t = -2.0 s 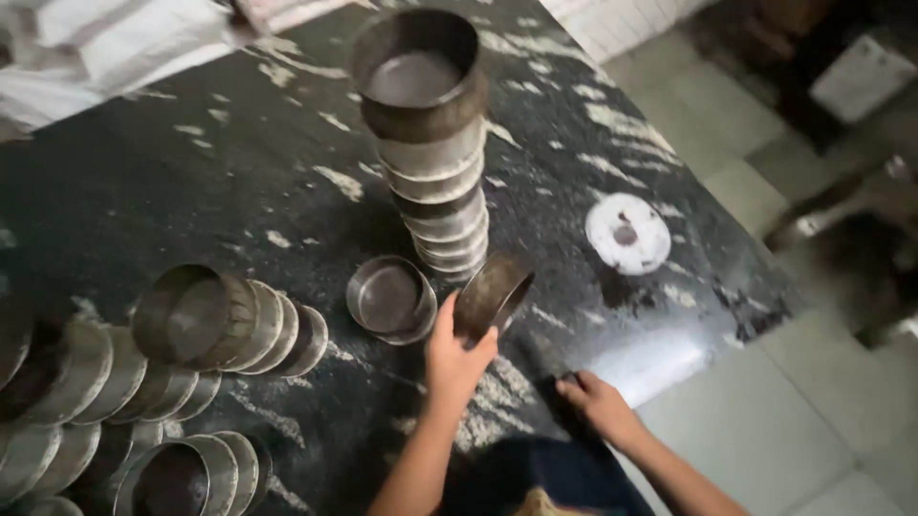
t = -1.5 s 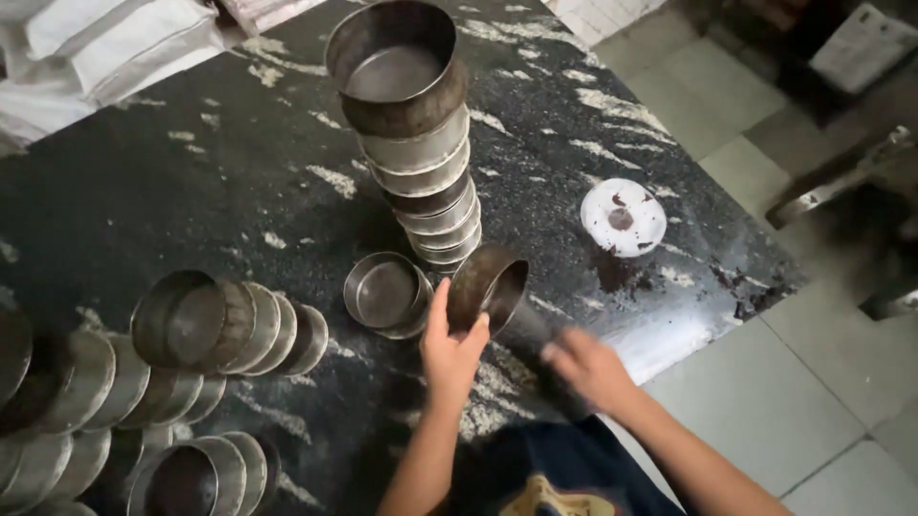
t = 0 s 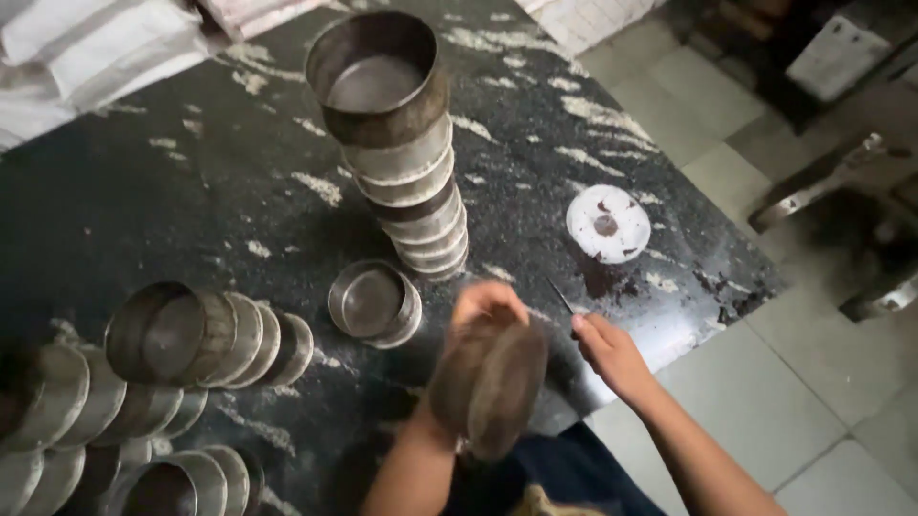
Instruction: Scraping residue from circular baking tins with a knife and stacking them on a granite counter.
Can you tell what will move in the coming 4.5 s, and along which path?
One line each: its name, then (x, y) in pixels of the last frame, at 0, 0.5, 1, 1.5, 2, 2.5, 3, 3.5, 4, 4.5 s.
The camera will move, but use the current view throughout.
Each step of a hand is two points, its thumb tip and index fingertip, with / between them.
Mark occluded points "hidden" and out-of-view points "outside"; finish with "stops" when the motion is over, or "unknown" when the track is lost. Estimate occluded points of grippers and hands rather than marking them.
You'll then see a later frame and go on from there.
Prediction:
dark round baking tin: (491, 386) (491, 333) (491, 365) (504, 384) (349, 301) (367, 300) stops
dark round baking tin: (168, 334) (168, 334) (168, 334) (168, 334) (168, 334) (168, 334) (162, 351) (158, 375) (239, 373) (464, 342)
black-handled knife: (569, 308) (527, 383) (547, 377) (555, 373) (563, 370) (569, 366) (558, 351) (547, 337) (548, 292) (594, 308)
left hand: (514, 341)/(511, 326) (506, 334)/(512, 323) (485, 340)/(497, 335) (456, 324)/(475, 321) (317, 319)/(320, 315) (287, 365)/(306, 372) (128, 406)/(149, 401) (143, 428)/(162, 420) (201, 437)/(204, 398) (429, 346)/(406, 315)
right hand: (577, 315)/(578, 339) (547, 376)/(556, 379) (543, 390)/(557, 382) (582, 353)/(580, 360) (559, 370)/(570, 381) (568, 381)/(569, 382) (505, 424)/(482, 397) (551, 359)/(550, 330) (550, 319)/(553, 300) (592, 345)/(594, 322)

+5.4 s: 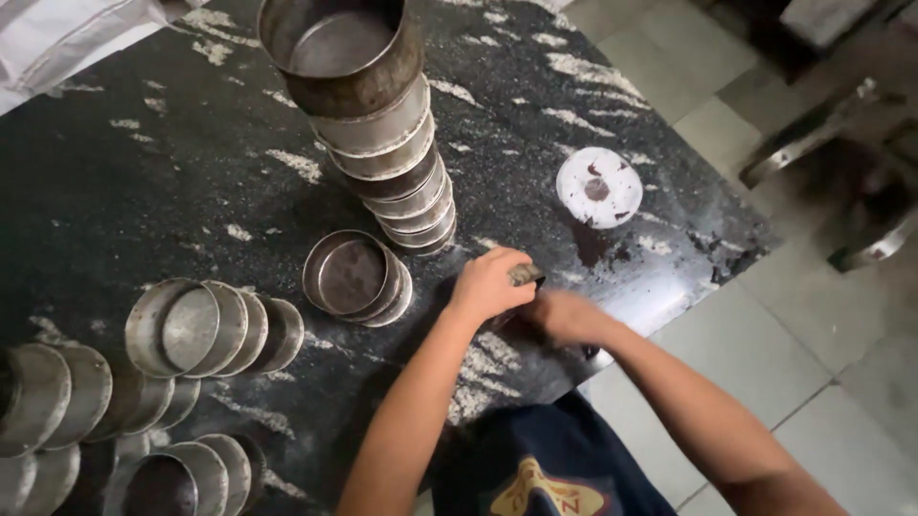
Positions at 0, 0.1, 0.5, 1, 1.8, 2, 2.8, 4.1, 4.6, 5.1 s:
dark round baking tin: (514, 291) (513, 292) (514, 293) (514, 288) (507, 288) (507, 289) (492, 309) (512, 303) (507, 299) (493, 307)
black-handled knife: (552, 321) (547, 326) (526, 344) (530, 338) (535, 329) (521, 335) (529, 296) (546, 301) (514, 350) (514, 352)
left hand: (531, 290)/(527, 264) (532, 285)/(527, 262) (524, 276)/(516, 254) (525, 281)/(518, 254) (518, 290)/(514, 260) (517, 284)/(509, 254) (506, 306)/(488, 278) (516, 303)/(505, 279) (514, 299)/(504, 272) (506, 306)/(485, 276)
right hand: (523, 323)/(528, 329) (531, 310)/(539, 313) (525, 324)/(528, 325) (524, 312)/(533, 329) (519, 325)/(524, 336) (527, 324)/(536, 331) (531, 337)/(528, 326) (534, 335)/(534, 335) (512, 343)/(517, 352) (519, 328)/(531, 329)

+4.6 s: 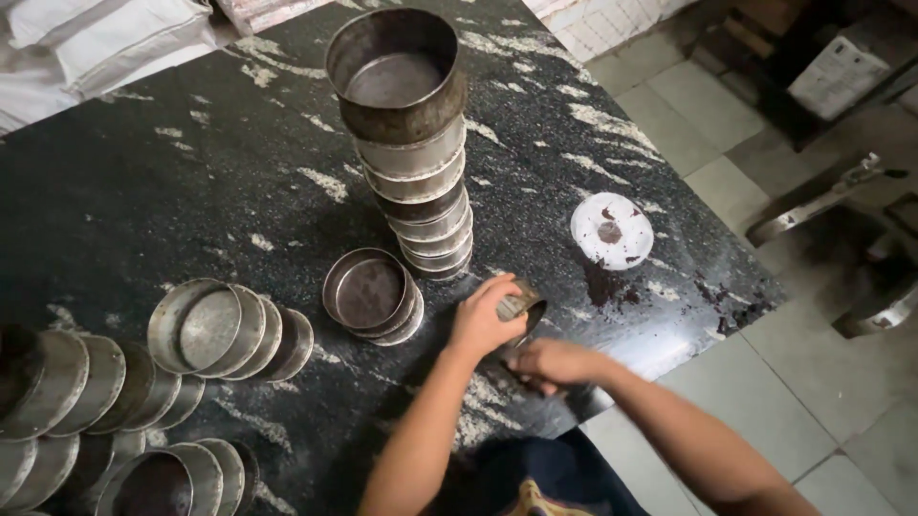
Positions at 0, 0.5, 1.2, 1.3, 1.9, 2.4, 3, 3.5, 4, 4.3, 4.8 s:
black-handled knife: (519, 368) (519, 370) (518, 371) (540, 356) (523, 366) (539, 319) (538, 310) (520, 358) (539, 330) (550, 314) (506, 381)
left hand: (525, 316)/(517, 290) (516, 323)/(498, 291) (534, 311)/(521, 283) (533, 315)/(522, 287) (527, 312)/(518, 282) (517, 317)/(501, 293) (516, 309)/(506, 287) (514, 319)/(502, 280) (520, 313)/(510, 289) (520, 318)/(511, 290) (513, 319)/(503, 295)
right hand: (518, 360)/(522, 370) (526, 347)/(537, 350) (513, 350)/(517, 362) (519, 351)/(529, 366) (518, 357)/(530, 373) (527, 350)/(539, 355) (528, 354)/(534, 361) (515, 355)/(522, 368) (538, 349)/(532, 355) (536, 354)/(540, 360) (529, 378)/(533, 385)

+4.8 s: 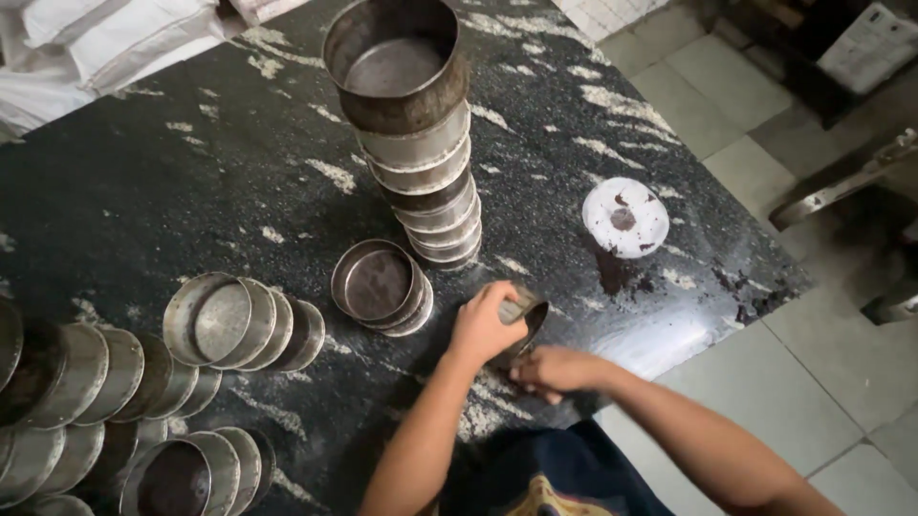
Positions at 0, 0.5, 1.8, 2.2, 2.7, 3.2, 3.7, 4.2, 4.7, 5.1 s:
dark round baking tin: (519, 321) (521, 304) (515, 304) (517, 302) (522, 301) (517, 300) (513, 292) (541, 275) (524, 286) (535, 307)
black-handled knife: (516, 373) hidden (519, 355) (543, 346) (528, 355) (544, 352) (566, 368) (570, 338) (610, 314) (568, 335)
left hand: (521, 311)/(510, 288) (523, 308)/(511, 284) (526, 293)/(512, 273) (528, 293)/(515, 275) (530, 303)/(521, 278) (520, 295)/(510, 273) (506, 274)/(490, 259) (547, 296)/(538, 266) (538, 322)/(536, 292) (522, 319)/(489, 282)
right hand: (539, 370)/(545, 377) (539, 338)/(553, 338) (528, 345)/(542, 351) (519, 349)/(531, 363) (538, 347)/(548, 350) (523, 338)/(528, 349) (585, 398)/(549, 370) (561, 354)/(555, 324) (593, 327)/(594, 334) (555, 336)/(552, 329)

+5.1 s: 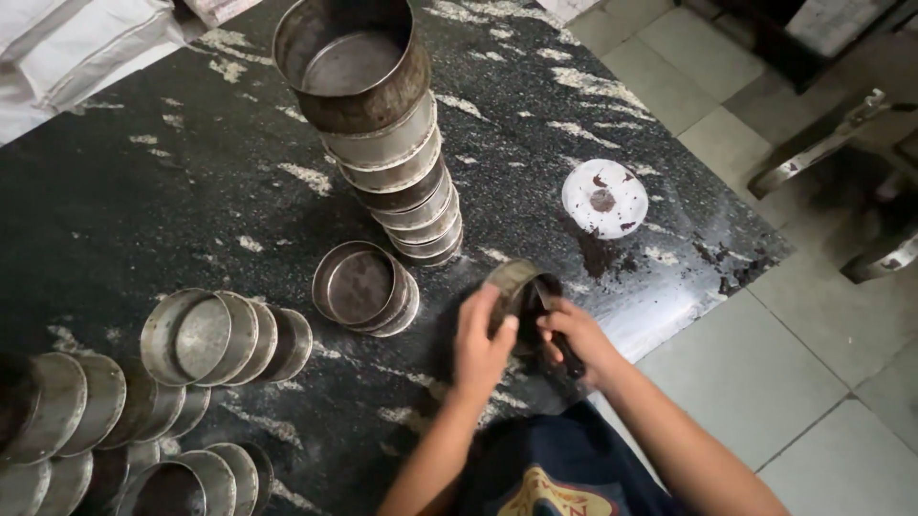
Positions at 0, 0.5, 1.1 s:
dark round baking tin: (519, 301) (519, 319) (512, 331)
black-handled knife: (555, 327) (520, 356) (534, 365)
left hand: (507, 314)/(472, 279) (506, 322)/(491, 294) (507, 339)/(495, 296)
right hand: (542, 328)/(539, 322) (532, 362)/(514, 308) (533, 382)/(511, 335)

